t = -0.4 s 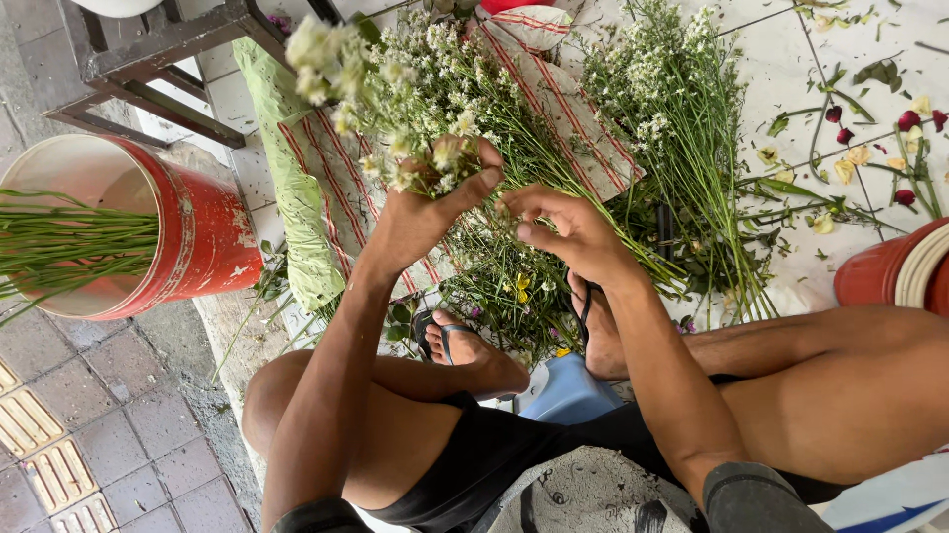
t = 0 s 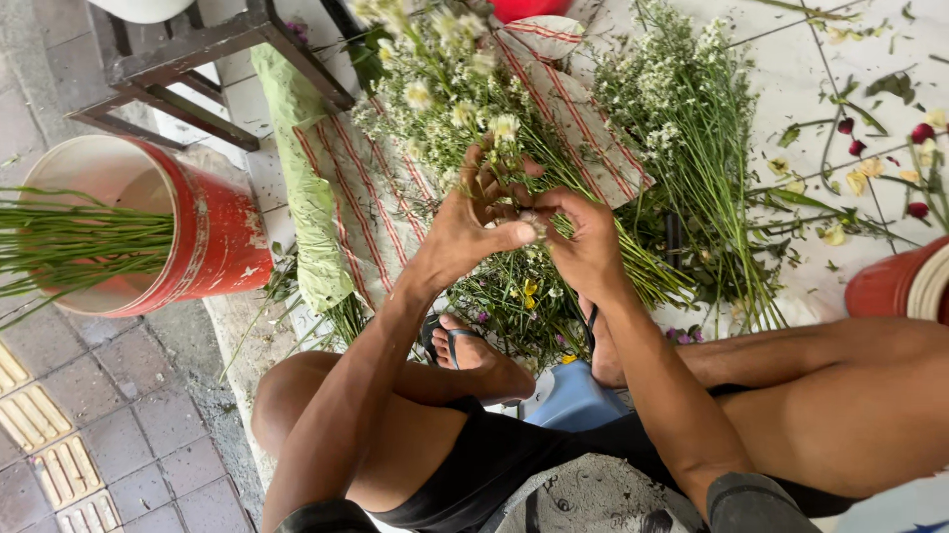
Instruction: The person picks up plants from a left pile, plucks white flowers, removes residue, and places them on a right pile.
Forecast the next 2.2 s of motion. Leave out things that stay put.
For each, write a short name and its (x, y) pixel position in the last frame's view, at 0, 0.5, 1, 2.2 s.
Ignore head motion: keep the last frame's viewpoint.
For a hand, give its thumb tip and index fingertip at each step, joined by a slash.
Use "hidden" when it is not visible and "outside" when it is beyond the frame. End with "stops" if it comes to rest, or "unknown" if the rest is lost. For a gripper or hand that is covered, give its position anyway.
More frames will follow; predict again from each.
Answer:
bunch of white flower stems: (457, 104) (465, 118) (440, 124) (447, 126)
left hand: (540, 241)/(497, 134) (527, 188)/(522, 186) (515, 183)/(500, 216) (524, 175)/(512, 201)
right hand: (528, 222)/(525, 209) (525, 222)/(521, 221) (522, 214)/(518, 213) (524, 246)/(520, 242)

